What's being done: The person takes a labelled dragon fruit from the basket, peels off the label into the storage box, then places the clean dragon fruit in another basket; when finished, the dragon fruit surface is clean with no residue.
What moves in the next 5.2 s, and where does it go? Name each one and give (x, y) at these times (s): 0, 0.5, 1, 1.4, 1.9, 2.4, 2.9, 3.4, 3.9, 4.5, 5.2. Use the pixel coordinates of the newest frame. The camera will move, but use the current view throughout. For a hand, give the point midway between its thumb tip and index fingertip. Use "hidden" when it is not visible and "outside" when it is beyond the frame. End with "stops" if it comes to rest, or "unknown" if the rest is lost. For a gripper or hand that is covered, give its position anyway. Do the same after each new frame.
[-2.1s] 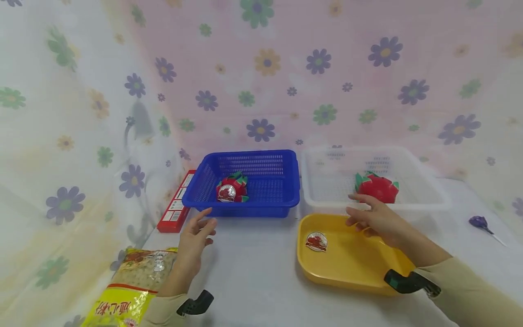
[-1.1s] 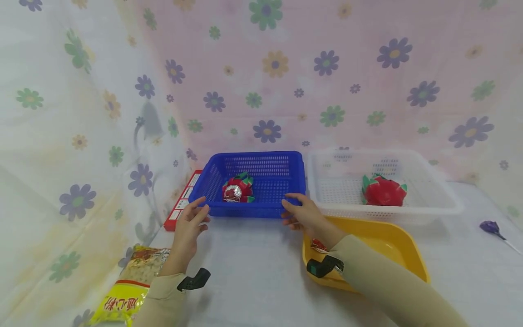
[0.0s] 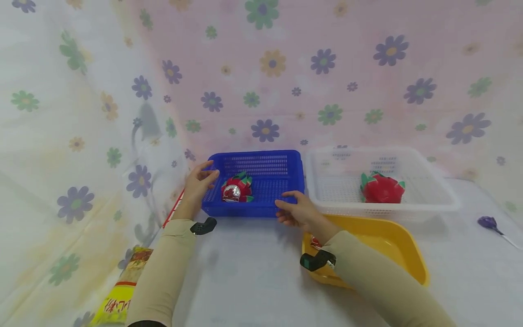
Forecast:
red dragon fruit with green tips: (237, 189) (237, 189) (237, 189) (237, 189) (237, 189) (239, 190) (241, 190) (245, 190) (245, 190) (241, 185) (226, 176)
round red and white sticker label: (231, 193) (231, 193) (231, 193) (231, 193) (231, 193) (233, 194) (238, 194) (244, 194) (245, 194) (242, 186) (226, 178)
left hand: (219, 166) (231, 169) (233, 177) (234, 181) (237, 185) (239, 184) (244, 185) (248, 184) (248, 183) (244, 175) (227, 164)

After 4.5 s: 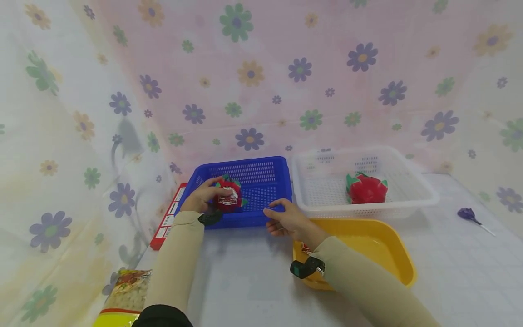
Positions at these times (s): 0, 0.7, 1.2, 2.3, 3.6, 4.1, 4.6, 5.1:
red dragon fruit with green tips: (228, 194) (212, 187) (218, 197) (219, 254) (238, 268) (238, 264) (247, 264) (253, 263)
round red and white sticker label: (228, 195) (212, 189) (216, 204) (215, 267) (241, 274) (243, 267) (254, 268) (259, 266)
left hand: (230, 184) (212, 175) (216, 186) (217, 240) (238, 253) (236, 248) (243, 250) (250, 249)

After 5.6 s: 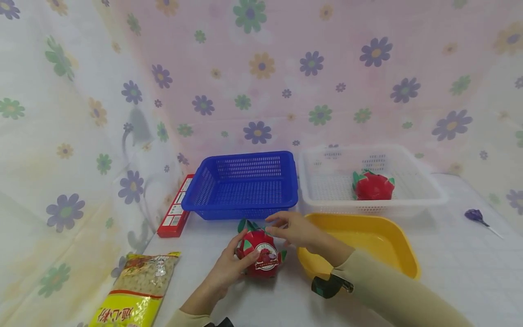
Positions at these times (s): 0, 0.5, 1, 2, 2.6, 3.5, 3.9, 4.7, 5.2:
right hand: (271, 228) (265, 245) (264, 247) (264, 249) (266, 250) (267, 252) (268, 252) (270, 256) (272, 256)

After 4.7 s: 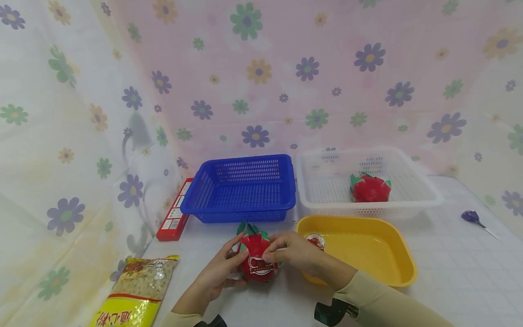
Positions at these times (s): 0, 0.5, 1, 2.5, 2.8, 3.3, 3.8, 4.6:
round red and white sticker label: (261, 265) (262, 267) (270, 269) (340, 243) (340, 245) (341, 243) (337, 245) (337, 245)
right hand: (268, 258) (270, 258) (273, 253) (346, 234) (345, 236) (346, 236) (346, 234) (376, 211)

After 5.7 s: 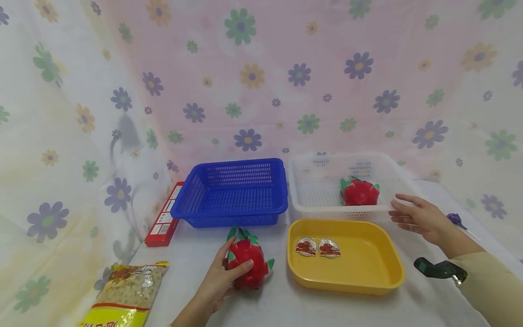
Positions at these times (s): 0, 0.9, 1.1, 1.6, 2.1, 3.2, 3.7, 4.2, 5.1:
red dragon fruit with green tips: (247, 263) (247, 263) (246, 263) (247, 267) (248, 262) (261, 234) (270, 211) (284, 190) (311, 158)
left hand: (245, 249) (245, 249) (245, 250) (244, 252) (242, 246) (257, 221) (266, 197) (282, 177) (311, 146)

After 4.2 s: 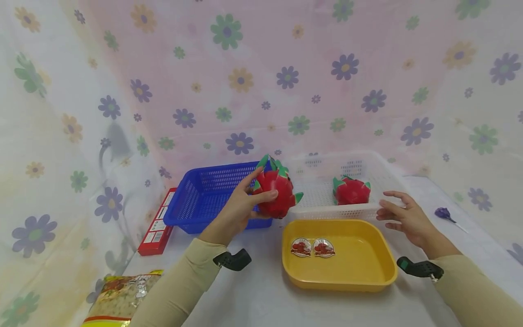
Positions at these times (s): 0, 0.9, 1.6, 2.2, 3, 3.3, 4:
red dragon fruit with green tips: (275, 193) (301, 160) (310, 154) (313, 160) (332, 187) stops
left hand: (274, 179) (302, 147) (314, 141) (318, 148) (313, 160) (316, 166) (316, 168)

